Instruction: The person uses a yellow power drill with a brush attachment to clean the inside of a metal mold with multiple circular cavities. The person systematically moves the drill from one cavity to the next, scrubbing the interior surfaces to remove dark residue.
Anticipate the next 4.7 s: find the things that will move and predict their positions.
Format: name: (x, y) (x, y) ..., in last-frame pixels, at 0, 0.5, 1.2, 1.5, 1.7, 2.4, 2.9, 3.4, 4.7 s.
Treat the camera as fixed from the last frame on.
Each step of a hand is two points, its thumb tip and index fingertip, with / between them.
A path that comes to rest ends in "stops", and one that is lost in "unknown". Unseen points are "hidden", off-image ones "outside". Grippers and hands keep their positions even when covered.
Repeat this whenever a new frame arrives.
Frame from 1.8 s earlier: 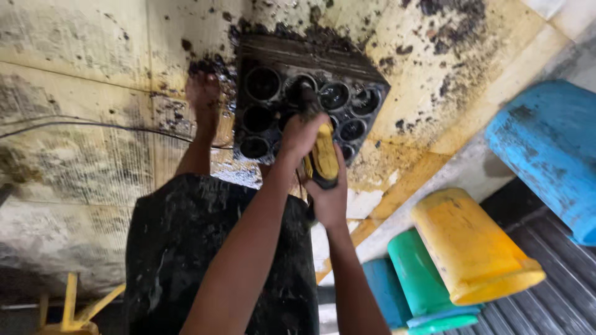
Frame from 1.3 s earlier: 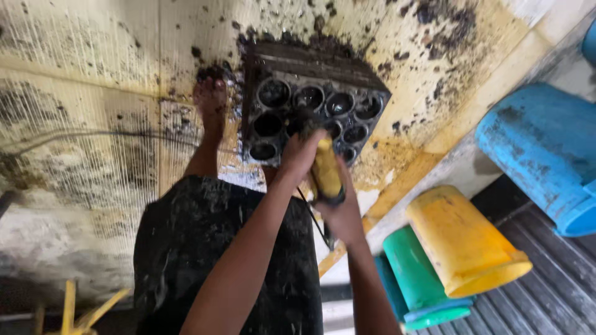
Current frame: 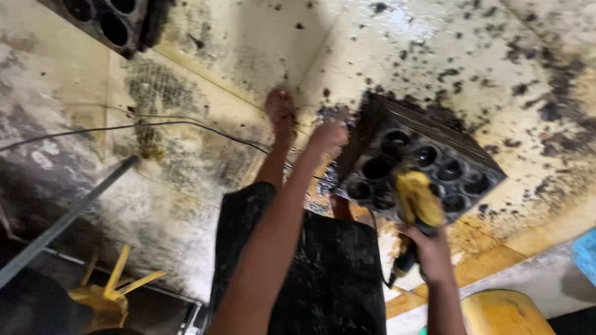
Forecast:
yellow and black power drill: (418, 202) (466, 238) (476, 322) outside (447, 297) (414, 268) (414, 275) (413, 280) (374, 252)
metal mold tray with twelve round cavities: (102, 17) (85, 13) (328, 135) (408, 173) (430, 173) (428, 184) stops
left hand: (344, 113)/(344, 134) (116, 13)/(136, 33) (262, 179)/(262, 183) (334, 151)/(327, 140) (351, 143)/(341, 132) (427, 242)/(408, 243) (429, 246)/(408, 243) (427, 246)/(410, 243) (381, 220)/(372, 206)
right hand: (404, 229)/(418, 206) (448, 257)/(448, 242) outside/(472, 323) outside (432, 324)/(439, 308) (397, 286)/(425, 266) (394, 294)/(431, 274) (393, 304)/(425, 277) (360, 280)/(388, 251)

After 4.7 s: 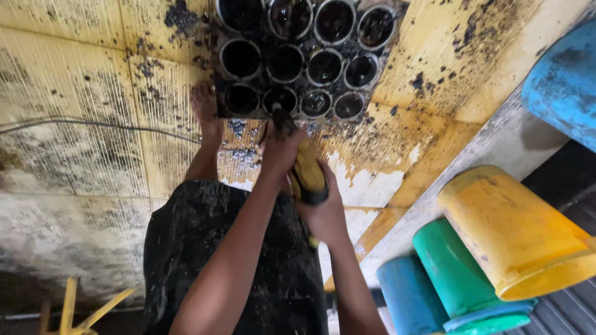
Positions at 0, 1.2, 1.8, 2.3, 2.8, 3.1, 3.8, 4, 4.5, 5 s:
yellow and black power drill: (306, 167) (308, 163) (283, 161) (284, 153) (294, 158) (291, 142) (288, 140) (316, 152) (313, 140) (303, 128)
left hand: (303, 129)/(293, 118) (314, 129)/(304, 126) (286, 125)/(286, 133) (289, 118)/(288, 128) (297, 105)/(297, 117) (290, 95)/(288, 106) (291, 93)/(292, 107) (319, 103)/(315, 117) (313, 95)/(306, 107) (299, 88)/(302, 99)
right hand: (297, 203)/(319, 160) (295, 196)/(319, 157) (265, 195)/(295, 155) (266, 191)/(295, 149) (275, 192)/(304, 140) (270, 175)/(297, 124) (271, 179)/(296, 125) (293, 185)/(328, 135) (295, 175)/(321, 128) (293, 168)/(317, 118)

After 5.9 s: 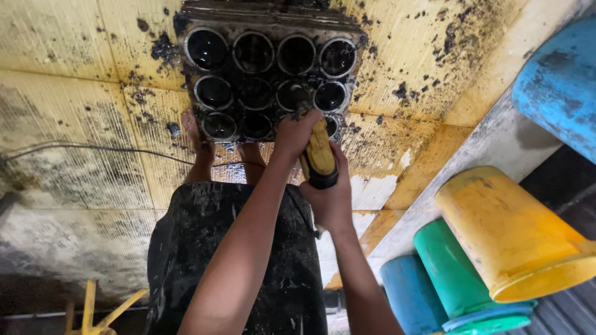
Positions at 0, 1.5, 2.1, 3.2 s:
yellow and black power drill: (319, 152) (350, 172) (347, 187) (361, 150)
left hand: (317, 117)/(315, 126) (356, 133)/(340, 142) (357, 147)/(338, 151) (365, 105)/(343, 124)
right hand: (303, 185)/(329, 143) (333, 203)/(362, 161) (327, 214)/(365, 178) (345, 183)/(370, 138)

